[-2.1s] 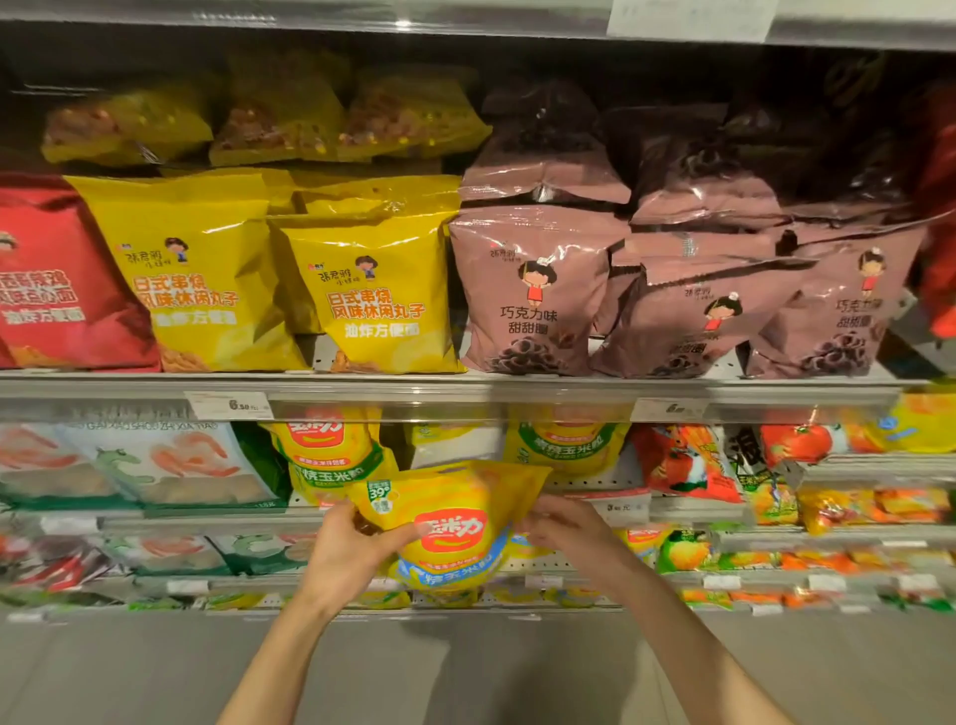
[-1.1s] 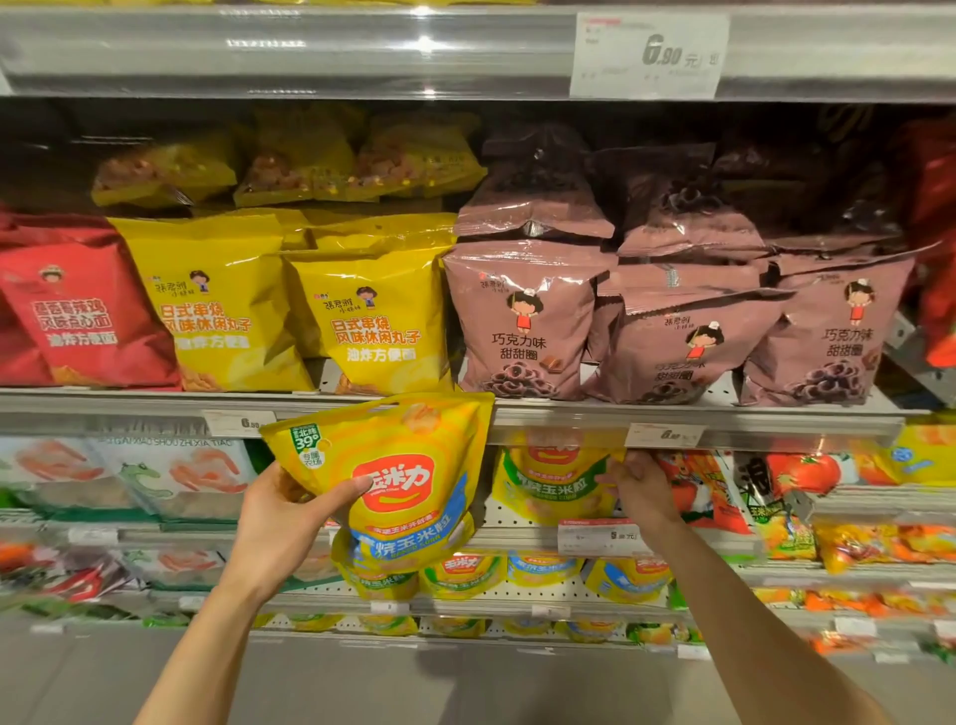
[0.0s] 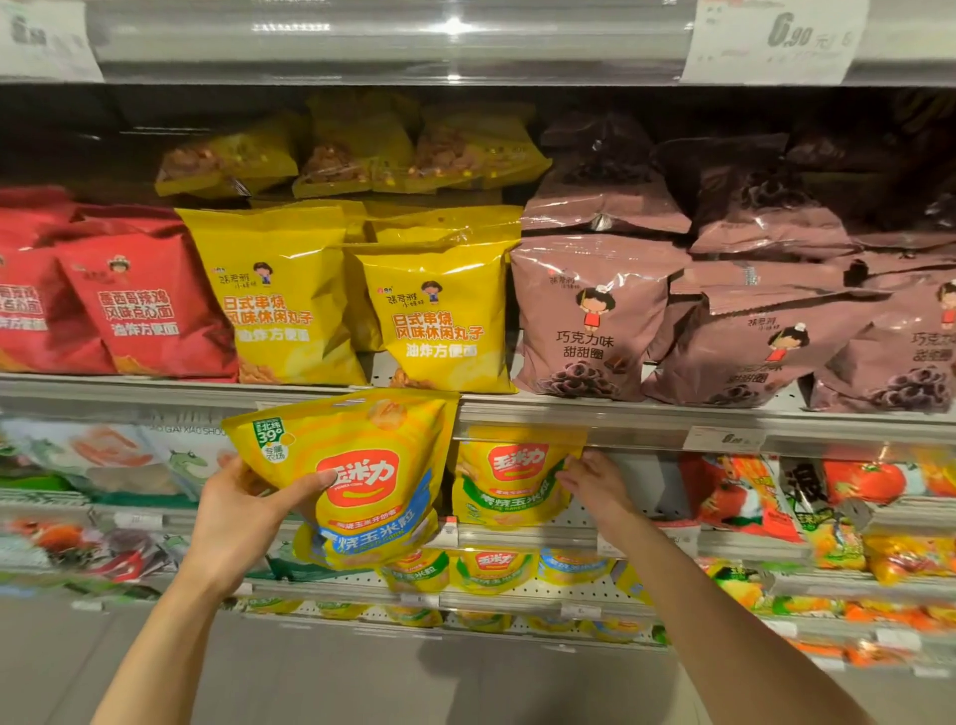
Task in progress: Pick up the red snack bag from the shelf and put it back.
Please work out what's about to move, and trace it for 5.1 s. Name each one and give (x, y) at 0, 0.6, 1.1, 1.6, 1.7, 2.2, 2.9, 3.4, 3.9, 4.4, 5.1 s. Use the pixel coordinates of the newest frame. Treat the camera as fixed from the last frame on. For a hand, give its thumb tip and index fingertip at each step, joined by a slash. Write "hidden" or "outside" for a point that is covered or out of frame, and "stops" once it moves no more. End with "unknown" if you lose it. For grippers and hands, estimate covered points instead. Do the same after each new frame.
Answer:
yellow corn pouch with blue band: (358, 478) (359, 482) (451, 506) (580, 499) (591, 492) (603, 483) (602, 490) (602, 484) (597, 480) (583, 480) (580, 479)
yellow corn pouch with green band: (512, 475) (485, 473) (468, 473) (452, 472) stops
left hand: (327, 477)/(307, 455) (330, 477)/(311, 453) (426, 508)/(408, 482) (571, 513)/(533, 499) (580, 503)/(542, 490) (589, 479)/(550, 478) (603, 482)/(564, 479) (602, 467)/(560, 480) (595, 481)/(547, 464) (568, 478)/(532, 450) (550, 484)/(514, 453)
right hand: (568, 464)/(564, 463) (522, 468)/(521, 469) (578, 511)/(564, 492) (618, 525)/(612, 502) (630, 512)/(625, 492) (636, 494)/(643, 473) (634, 495)/(639, 489) (631, 473)/(637, 483) (631, 485)/(645, 479) (621, 475)/(626, 474) (660, 497)/(657, 490)

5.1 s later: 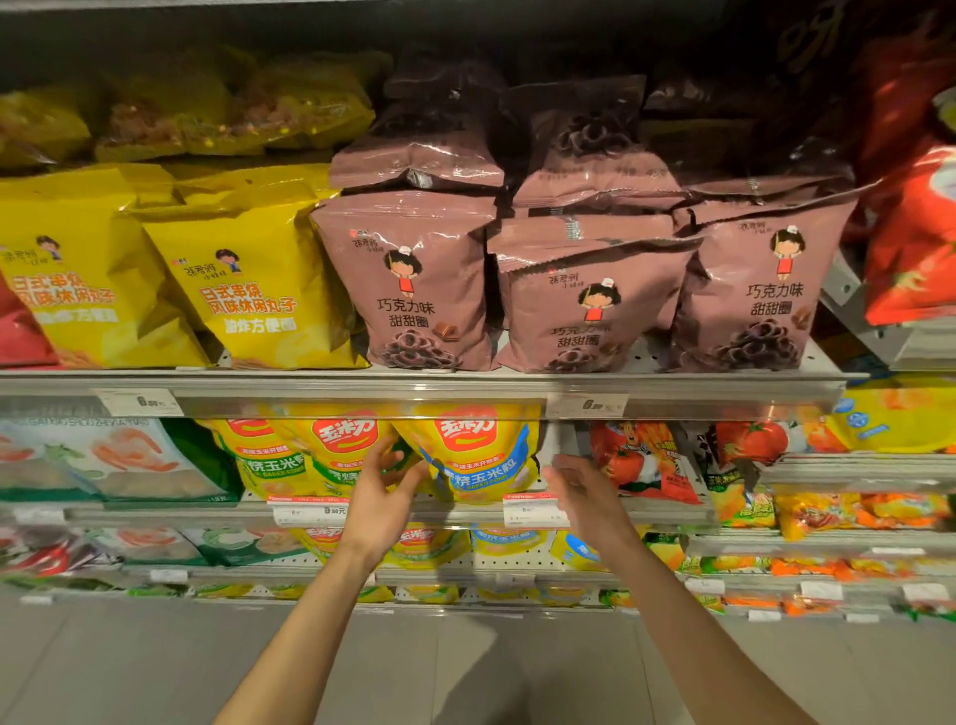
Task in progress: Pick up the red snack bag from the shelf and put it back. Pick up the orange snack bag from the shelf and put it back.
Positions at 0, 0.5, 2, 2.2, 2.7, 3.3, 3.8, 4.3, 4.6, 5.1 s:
red tomato snack bag: (642, 460) (642, 460) (658, 462) (659, 467) (661, 510) (742, 553) outside outside outside outside
left hand: (426, 461)/(396, 431) (440, 484)/(433, 467) (637, 461)/(619, 457) (628, 470)/(620, 463) (643, 526)/(613, 526) (735, 587)/(698, 548) outside/(904, 414) outside outside outside
right hand: (544, 468)/(547, 460) (640, 509)/(628, 506) (707, 492)/(698, 477) (697, 480)/(686, 478) (685, 520)/(677, 505) (799, 626)/(785, 552) outside outside outside outside

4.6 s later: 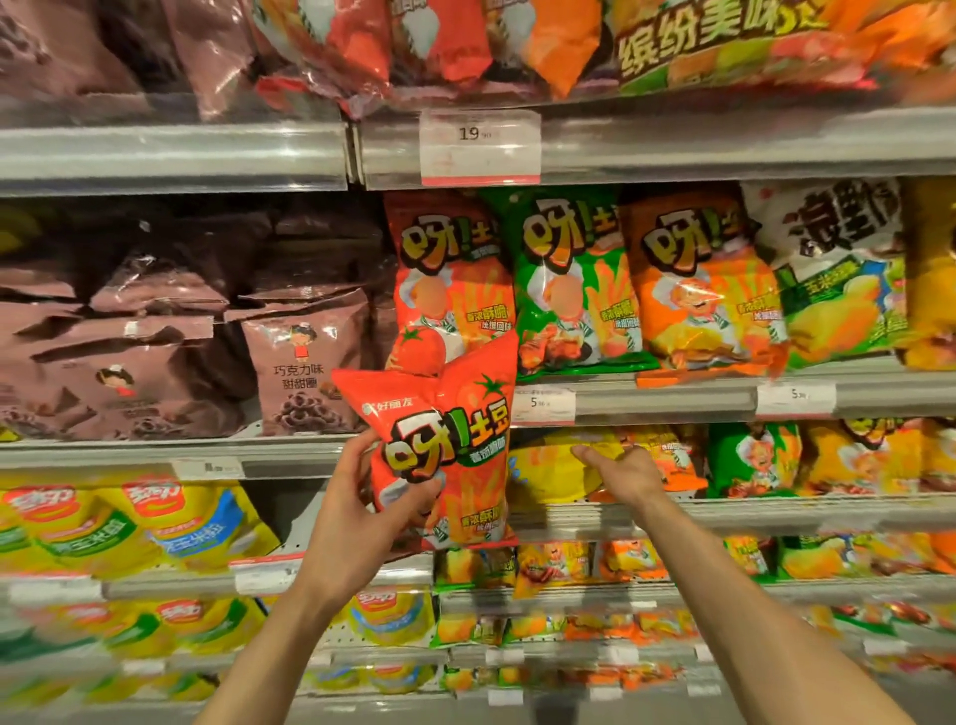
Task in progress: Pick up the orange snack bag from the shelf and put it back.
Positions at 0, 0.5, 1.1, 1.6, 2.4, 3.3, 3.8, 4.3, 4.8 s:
red tomato snack bag: (441, 448) (439, 456) (499, 556) (518, 487) (543, 469) (546, 454) (527, 466) stops
yellow corn pouch with blue band: (556, 466) (569, 459) (646, 493) (668, 497) (674, 493) (655, 494) (631, 514) (605, 548) (523, 588)
left hand: (438, 488)/(403, 433) (431, 494)/(405, 441) (500, 560)/(482, 529) (523, 459)/(482, 476) (548, 471)/(517, 453) (566, 469)/(560, 482) (601, 512)/(573, 489) (578, 589)/(560, 540) (508, 621)/(483, 623)
right hand: (572, 448)/(606, 486) (591, 429)/(629, 436) (693, 519)/(702, 512) (718, 523)/(724, 518) (729, 520)/(729, 515) (702, 529)/(707, 520) (680, 581)/(682, 555) (643, 573)/(661, 561) (565, 627)/(592, 604)

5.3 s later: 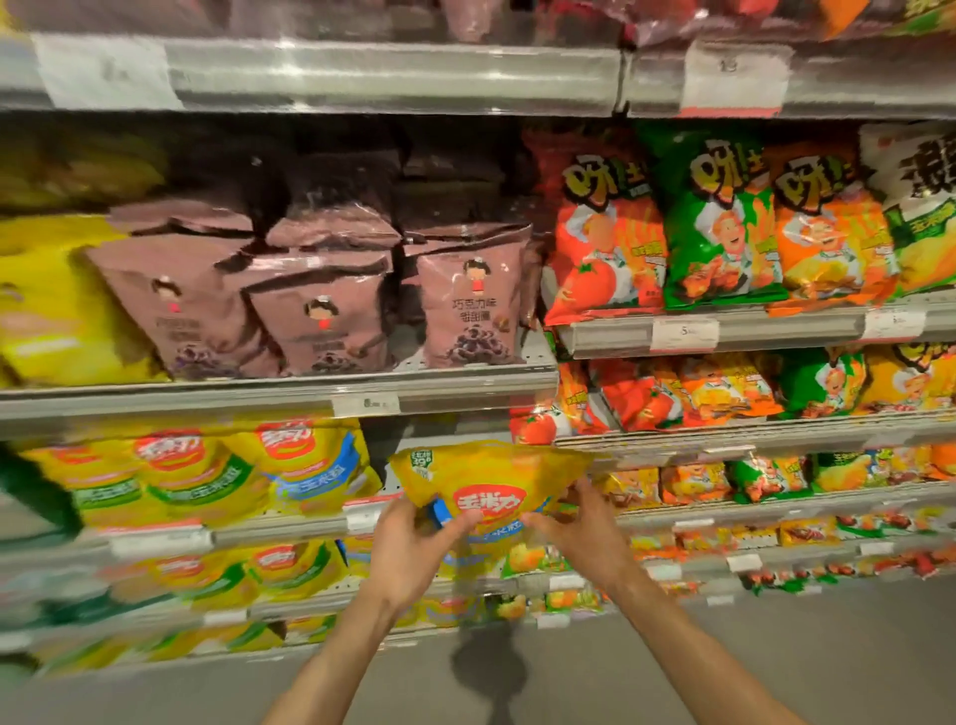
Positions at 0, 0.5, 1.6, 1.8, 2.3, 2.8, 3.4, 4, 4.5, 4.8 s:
yellow corn pouch with blue band: (488, 493) (439, 445) stops
left hand: (481, 514)/(451, 521) (426, 455)/(408, 456) (420, 433)/(413, 470) (417, 421)/(412, 441) (404, 441)/(390, 435) (378, 448)/(363, 432) (432, 389)/(441, 415) (436, 408)/(442, 413) (449, 440)/(447, 435) (526, 444)/(525, 435)
right hand: (525, 522)/(539, 490) (472, 460)/(490, 453) (462, 435)/(478, 437) (455, 413)/(484, 420) (458, 426)/(469, 439) (475, 450)/(476, 433) (538, 420)/(569, 386) (561, 417)/(581, 404) (618, 481)/(613, 472) (709, 460)/(699, 451)

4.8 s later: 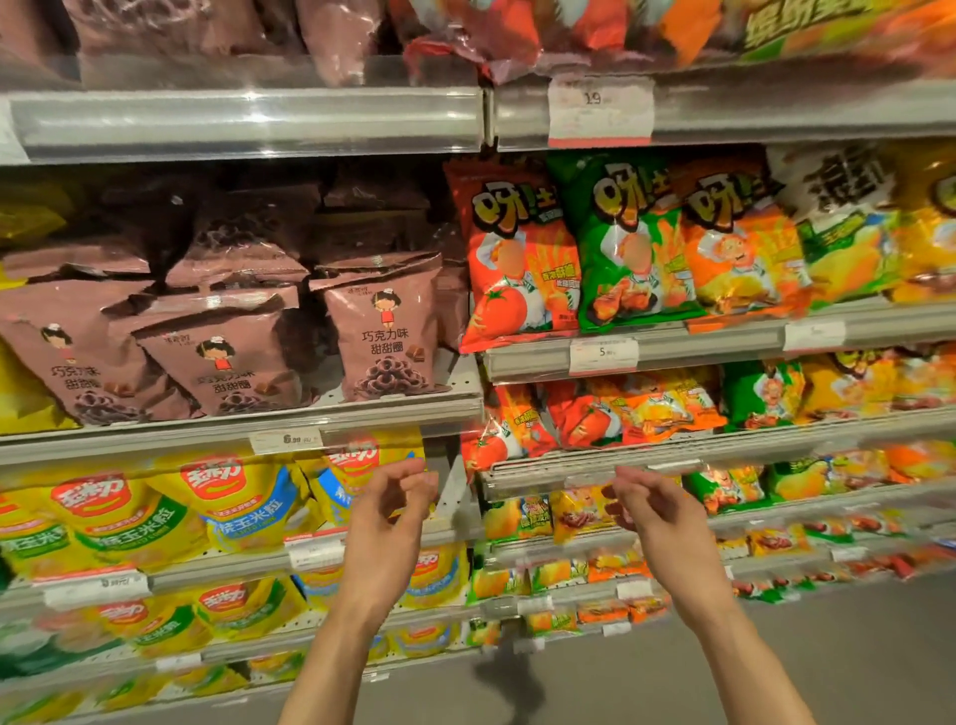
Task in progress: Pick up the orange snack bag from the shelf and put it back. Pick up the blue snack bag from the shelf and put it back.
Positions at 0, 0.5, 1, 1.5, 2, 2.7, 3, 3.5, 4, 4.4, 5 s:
left hand: (431, 477)/(430, 468) (725, 397)/(705, 388) (876, 263)/(851, 253) outside outside outside outside outside outside outside outside
right hand: (621, 485)/(614, 475) (866, 425)/(857, 417) outside outside outside outside outside outside outside outside outside

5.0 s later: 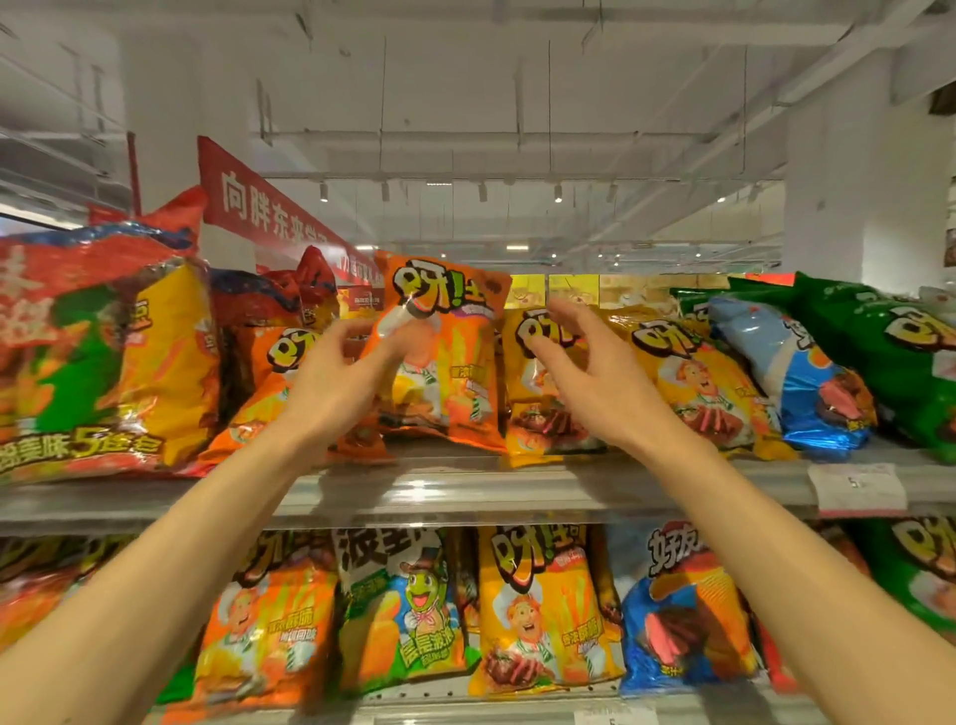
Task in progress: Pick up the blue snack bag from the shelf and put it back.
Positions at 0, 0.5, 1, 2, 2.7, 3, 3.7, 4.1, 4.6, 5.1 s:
orange snack bag: (436, 353) (415, 373) (443, 391) stops
left hand: (407, 327)/(387, 319) (382, 344)/(363, 357) (438, 382)/(420, 335) (415, 413)/(402, 378) (523, 565)/(512, 533) (710, 538)/(693, 507) (843, 401)/(804, 375) (778, 402)/(727, 374) (769, 405)/(724, 371) (754, 405)/(725, 368)
right hand: (534, 335)/(548, 297) (545, 381)/(595, 330) (539, 383)/(579, 338) (577, 411)/(607, 366) (795, 574)/(789, 548) (938, 547)/(927, 523) outside (861, 372)/(866, 348) (859, 353)/(841, 374) (856, 352)/(837, 346)

